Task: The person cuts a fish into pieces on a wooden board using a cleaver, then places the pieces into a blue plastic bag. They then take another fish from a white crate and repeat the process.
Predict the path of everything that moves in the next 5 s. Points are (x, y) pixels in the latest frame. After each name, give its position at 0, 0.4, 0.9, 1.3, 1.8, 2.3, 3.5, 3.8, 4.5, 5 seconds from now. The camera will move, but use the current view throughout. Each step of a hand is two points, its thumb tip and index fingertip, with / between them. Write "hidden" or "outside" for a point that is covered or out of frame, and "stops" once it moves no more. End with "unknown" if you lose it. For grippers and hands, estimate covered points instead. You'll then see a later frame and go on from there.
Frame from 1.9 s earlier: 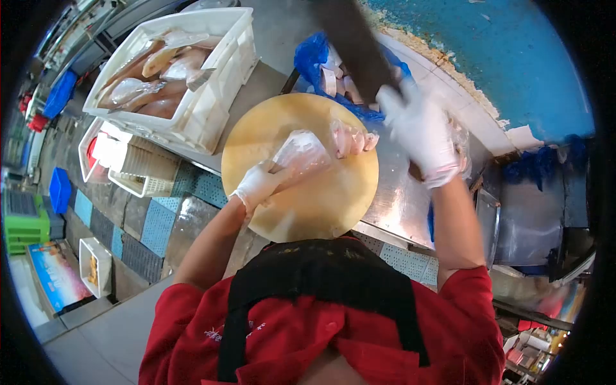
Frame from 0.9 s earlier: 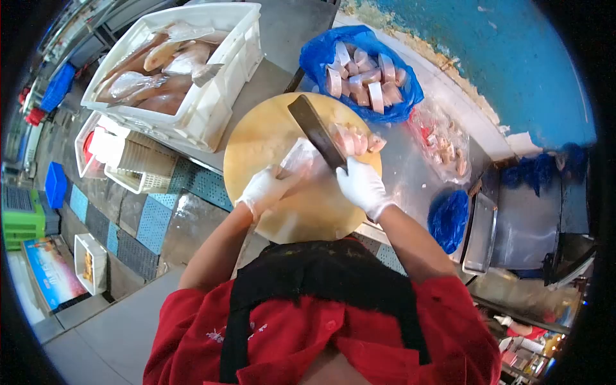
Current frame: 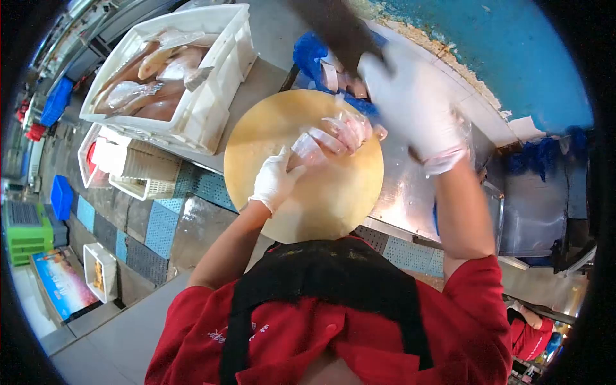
cleaver with wooden handle: (345, 37) (310, 126) (328, 58) (350, 15) (330, 47) (304, 66) (269, 145) (252, 120) (307, 215) (311, 210)
pale pink fish: (306, 154) (301, 156) (310, 150) (313, 148) (309, 155) (306, 154) (311, 149) (294, 168) (323, 140) (333, 134)
left hand: (302, 168)/(288, 154) (294, 184)/(277, 156) (301, 174)/(284, 148) (305, 171)/(287, 147) (277, 200)/(270, 176) (276, 205)/(274, 181) (270, 193)/(268, 196) (274, 196)/(270, 199) (176, 171)/(179, 176) (311, 184)/(317, 159)
right hand: (372, 58)/(382, 60) (334, 160)/(345, 161) (344, 126)/(344, 109) (349, 20)/(366, 21) (339, 68)/(359, 72) (323, 96)/(340, 94) (303, 172)/(314, 168) (292, 150)/(308, 142) (338, 239)/(333, 204) (337, 225)/(337, 193)

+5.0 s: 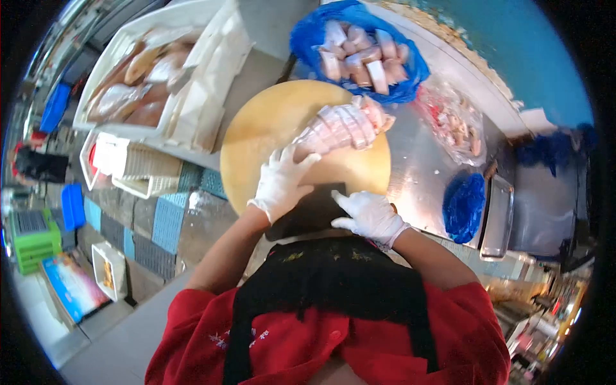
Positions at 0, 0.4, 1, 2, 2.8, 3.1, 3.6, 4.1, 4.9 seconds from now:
pale pink fish: (335, 129) (331, 128) (320, 136) (334, 135) (362, 64) (366, 38) hidden hidden hidden
fish end chunk: (385, 121) (383, 116) (380, 110) hidden hidden hidden hidden hidden hidden
left hand: (312, 184)/(318, 157) (298, 161)/(296, 155) (280, 123)/(272, 120) (340, 125)/(336, 92) (361, 69)/(354, 44) (350, 18)/(329, 8) (339, 69)/(342, 67) (108, 72)/(110, 74) (114, 85)/(106, 87)
right hand: (340, 226)/(340, 192) (351, 132)/(365, 94) (389, 122)/(390, 102) (378, 150)/(381, 105) (375, 85)/(380, 56) (377, 99)/(378, 94) (390, 95)/(386, 83) (376, 209)/(368, 179) (338, 235)/(340, 186)

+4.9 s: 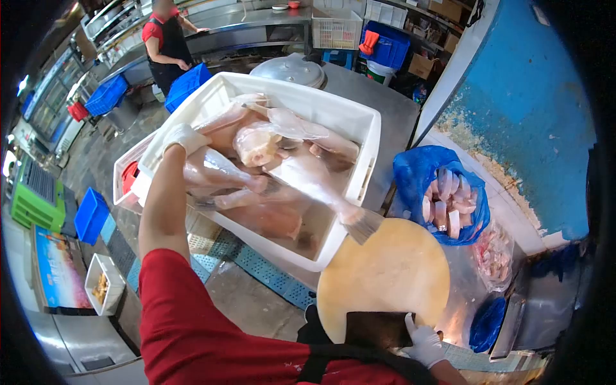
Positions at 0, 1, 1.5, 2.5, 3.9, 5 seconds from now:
cleaver with wooden handle: (379, 329) (430, 303) (433, 291) (416, 272) (417, 273) (514, 255)
pale pink fish: (219, 173) (368, 262) (389, 301) (384, 294) (388, 295) (393, 293)
left hand: (207, 142)/(193, 135) (285, 299)/(277, 284) (367, 334)/(353, 320) (360, 322)/(347, 303) (371, 321)/(355, 301) (377, 319)/(361, 302)
right hand: (401, 352)/(411, 315) (429, 335)/(426, 333) (438, 319)/(440, 315) (426, 307)/(424, 304) (427, 300)/(430, 294) (514, 275)/(513, 269)

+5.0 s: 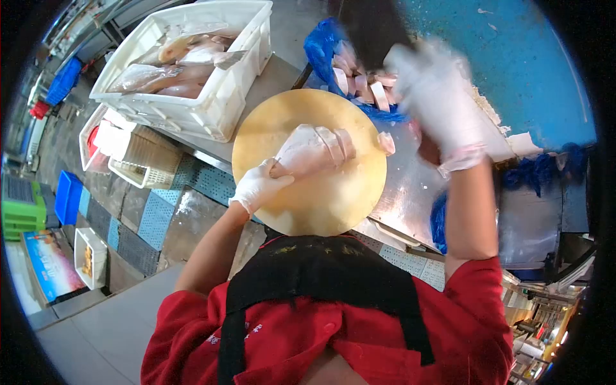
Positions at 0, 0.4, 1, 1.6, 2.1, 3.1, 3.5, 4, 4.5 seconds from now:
cleaver with wooden handle: (375, 29) (319, 129) (427, 58) (398, 18) (321, 88) (310, 129) (300, 110) (292, 111) (287, 154)
pale pink fish: (306, 152) (303, 154) (307, 150) (312, 149) (312, 153) (305, 161) (303, 164) (295, 169) (289, 180)
left hand: (290, 179)/(275, 167) (294, 172)/(280, 160) (302, 170)/(285, 158) (308, 171)/(293, 145) (314, 171)/(297, 142) (295, 180)/(291, 159) (285, 186)/(279, 160) (284, 189)/(282, 167) (283, 190)/(280, 178)
right hand: (401, 61)/(401, 61) (338, 162)/(345, 164) (431, 9)/(438, 14) (416, 7)/(416, 29) (346, 121)/(355, 119) (330, 154)/(338, 154) (325, 149)/(338, 148) (323, 160)/(333, 153) (315, 177)/(328, 174)

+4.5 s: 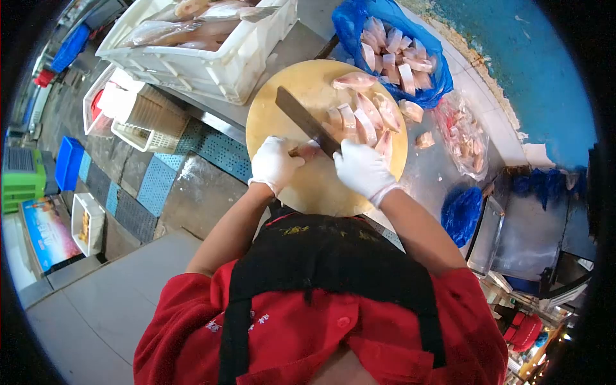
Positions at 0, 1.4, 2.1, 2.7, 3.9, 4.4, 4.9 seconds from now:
cleaver with wooden handle: (308, 123) (302, 174) stops
fish steak slice: (354, 81) (354, 81) (354, 81) (362, 83) (352, 63) (392, 43) hidden
fish steak slice: (412, 111) (412, 111) (412, 111) (412, 111) (418, 104) (424, 62) (407, 50)
left hand: (300, 161)/(297, 147) (294, 97)/(304, 86) (317, 84)/(323, 74) (362, 92)/(376, 72) (362, 62)/(360, 72) (403, 47)/(397, 55) (367, 108)/(376, 75)
right hand: (338, 150)/(351, 149) (317, 133)/(330, 117) (334, 125)/(334, 121) (438, 138)/(442, 122) (417, 118)/(418, 105) (425, 58)/(421, 62) (393, 148)/(413, 109)

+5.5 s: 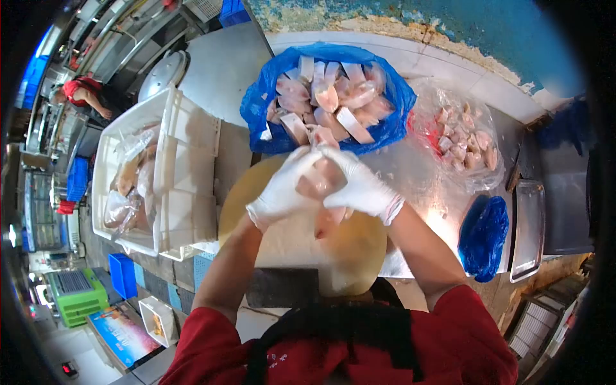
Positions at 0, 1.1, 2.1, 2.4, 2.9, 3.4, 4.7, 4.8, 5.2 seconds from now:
cleaver with wooden handle: (285, 288) (285, 288) (282, 290) (287, 286) (353, 245) (326, 216) (296, 214) (300, 218) (239, 167)
pale pink fish: hidden hidden (152, 174) (111, 187) (184, 263) (275, 256) (272, 261) (274, 263) (276, 253)
bunch of fish slices: (322, 175) (290, 110) hidden hidden hidden hidden hidden hidden hidden
left hand: (324, 200)/(325, 149) (123, 176)/(123, 177) (162, 182)/(161, 172) (96, 184)/(103, 179) (173, 323)/(179, 287) (259, 289)/(252, 285) (258, 295)/(256, 300) (259, 295)/(257, 297) (260, 280)/(254, 279)
right hand: (329, 200)/(322, 149) (351, 259)/(345, 241) (322, 312)/(301, 285) (324, 311)/(308, 277) (361, 292)/(363, 288) (352, 263)/(361, 251) (319, 254)/(329, 246) (324, 256)/(335, 248) (288, 236)/(303, 204)

